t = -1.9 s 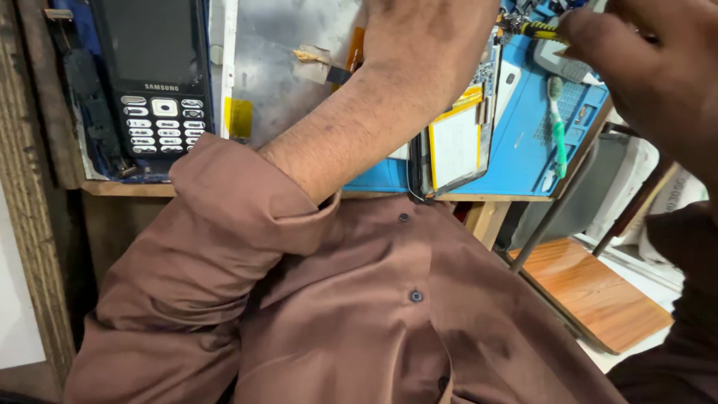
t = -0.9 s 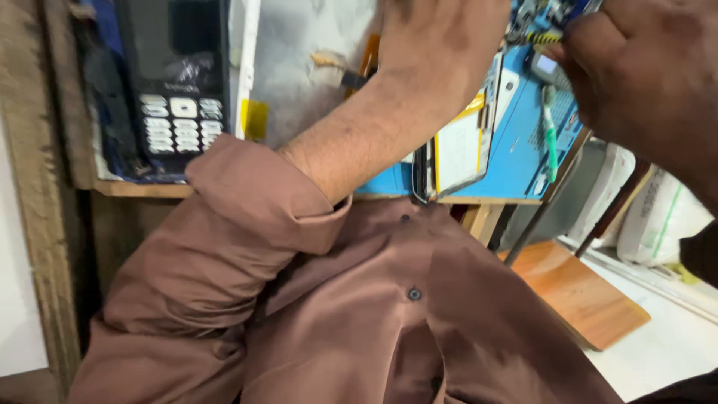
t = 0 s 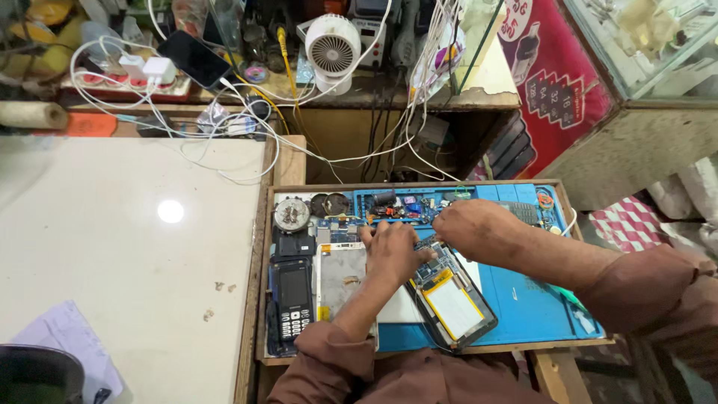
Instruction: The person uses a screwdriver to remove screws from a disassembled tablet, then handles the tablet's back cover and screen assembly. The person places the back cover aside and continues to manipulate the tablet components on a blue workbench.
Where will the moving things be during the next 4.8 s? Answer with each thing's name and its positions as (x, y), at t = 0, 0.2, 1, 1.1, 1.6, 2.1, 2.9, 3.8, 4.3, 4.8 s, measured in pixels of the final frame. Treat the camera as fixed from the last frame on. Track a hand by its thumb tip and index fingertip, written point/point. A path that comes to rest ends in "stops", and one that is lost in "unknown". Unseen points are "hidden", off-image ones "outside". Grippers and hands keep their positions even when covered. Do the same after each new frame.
yellow and black screwdriver: hidden hidden (445, 243) (443, 241) (435, 241) (441, 239) (457, 234) (454, 230) (431, 239) (453, 225)
left hand: (433, 259)/(413, 251) (439, 259)/(419, 245) (439, 261)/(420, 246) (438, 260)/(418, 245) (436, 259)/(414, 237) (436, 258)/(418, 241) (436, 256)/(416, 237) stops
right hand: (457, 240)/(453, 235) (459, 242)/(453, 237) (453, 247)/(457, 239) (459, 245)/(456, 237) (470, 251)/(454, 243) (458, 245)/(455, 239) (446, 245)/(462, 234) (449, 242)/(454, 228) (456, 244)/(440, 238) (447, 236)/(452, 220)

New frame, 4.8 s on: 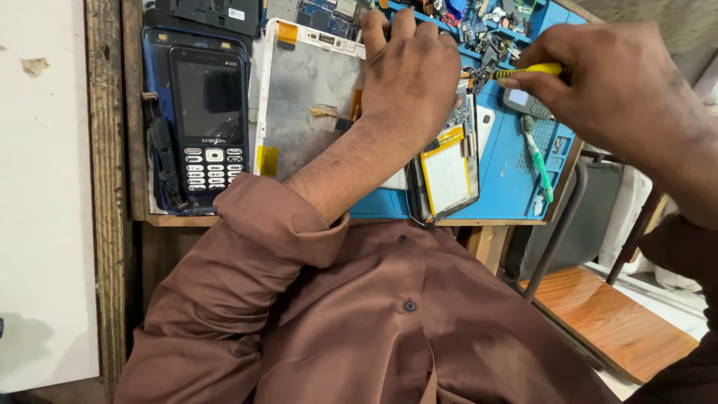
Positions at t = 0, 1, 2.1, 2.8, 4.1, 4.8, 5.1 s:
yellow and black screwdriver: (532, 70) (526, 75) (516, 90) (513, 90) (510, 85) (526, 75) (511, 76)
opened black tablet with circuit board and battery: (444, 151) (450, 152) (453, 159) (459, 160) (455, 159) stops
left hand: (450, 86)/(439, 59) (461, 96)/(447, 60) (463, 107)/(450, 67) (466, 109)/(449, 68) (459, 100)/(447, 70) (463, 93)/(450, 66) (462, 103)/(446, 66)
right hand: (514, 85)/(534, 59) (513, 88)/(533, 72) (553, 111)/(541, 98) (557, 110)/(547, 95) (544, 108)/(531, 87) (531, 89)/(548, 74) (551, 98)/(540, 79)

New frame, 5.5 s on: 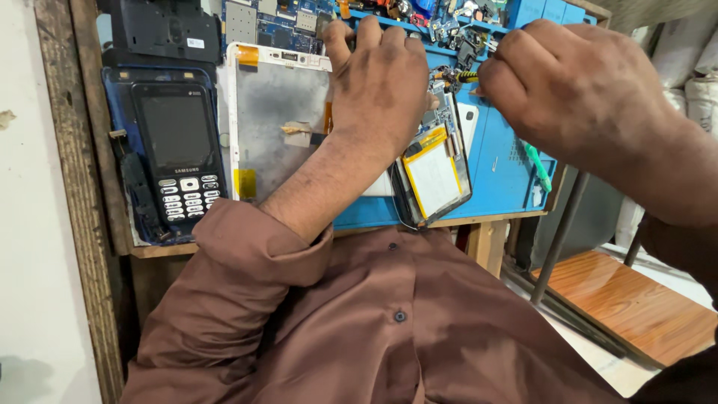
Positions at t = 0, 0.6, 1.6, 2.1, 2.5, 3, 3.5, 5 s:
yellow and black screwdriver: (471, 75) (472, 78) (485, 71) (473, 69) (472, 72) (474, 70) (479, 69) (489, 72)
right hand: (505, 92)/(510, 82) (513, 97)/(501, 82) (488, 88)/(509, 65) (486, 83)/(512, 75) (498, 85)/(500, 72) (485, 73)/(511, 64) (502, 86)/(508, 76) (507, 85)/(501, 67)

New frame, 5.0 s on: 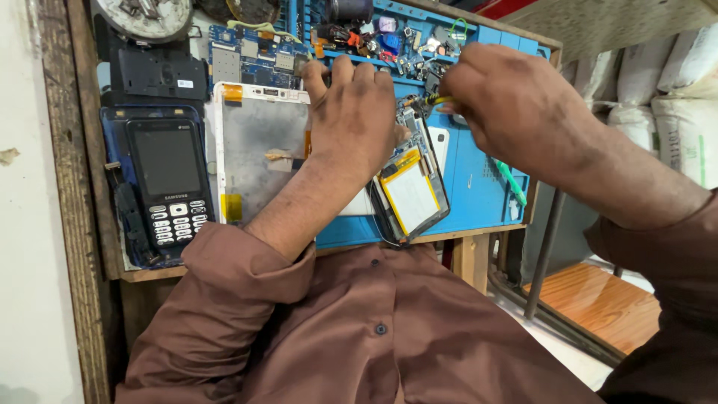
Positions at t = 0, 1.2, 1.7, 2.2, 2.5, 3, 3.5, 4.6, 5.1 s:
yellow and black screwdriver: (443, 100) (428, 101) (438, 99) (438, 103) (432, 105) (458, 95) (434, 105) (529, 94) (503, 151)
left hand: (403, 130)/(381, 89) (405, 131)/(381, 91) (404, 127)/(381, 90) (405, 127)/(381, 91) (404, 124)/(381, 88) (403, 127)/(380, 89) (403, 127)/(381, 90) (395, 138)/(371, 98) (389, 168)/(385, 136)
right hand: (460, 110)/(453, 95) (464, 116)/(446, 105) (438, 103)/(456, 98) (461, 114)/(457, 96) (465, 121)/(448, 110) (441, 108)/(468, 99) (459, 123)/(460, 110) (552, 100)/(547, 82) (530, 168)/(491, 148)

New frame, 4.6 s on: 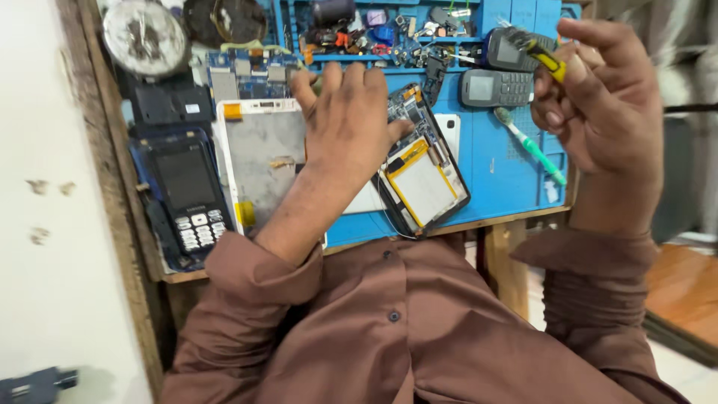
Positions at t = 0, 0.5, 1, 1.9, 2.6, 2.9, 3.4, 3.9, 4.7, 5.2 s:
yellow and black screwdriver: (547, 61) (527, 127) (495, 139) (500, 141) (509, 127) (502, 127) (486, 145) (484, 144) stops
opened black tablet with circuit board and battery: (415, 160) (417, 157) (402, 162) (398, 163) (404, 157) (413, 159) (398, 167) (402, 162) stops
left hand: (408, 126)/(377, 89) (400, 159)/(389, 127) (392, 145)/(389, 88) (390, 150)/(378, 89) (393, 143)/(385, 88) (395, 148)/(388, 89) (377, 198)/(382, 182) (371, 203)/(379, 195) (387, 224)/(397, 214) (391, 232)/(396, 222)
right hand: (576, 64)/(568, 43) (559, 144)/(515, 125) (507, 159)/(478, 137) (537, 172)/(484, 134) (532, 176)/(492, 126) (489, 200)/(495, 112) (461, 145)/(470, 139) (465, 145)/(462, 141) (457, 154)/(460, 151) (456, 157)/(460, 145)

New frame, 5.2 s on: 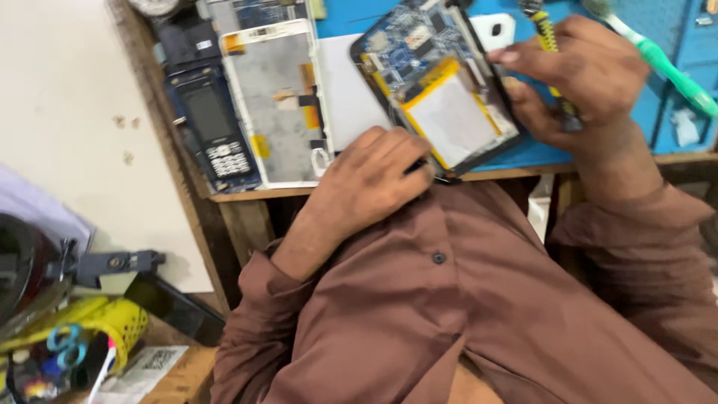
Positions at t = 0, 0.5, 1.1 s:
yellow and black screwdriver: (552, 56) (515, 71) (537, 116)
opened black tablet with circuit board and battery: (435, 88) (414, 93) (406, 97)
left hand: (414, 182)/(419, 172) (417, 190)/(402, 179) (268, 122)/(244, 122)
right hand: (512, 75)/(514, 58) (485, 97)/(483, 71) (491, 111)/(483, 101)

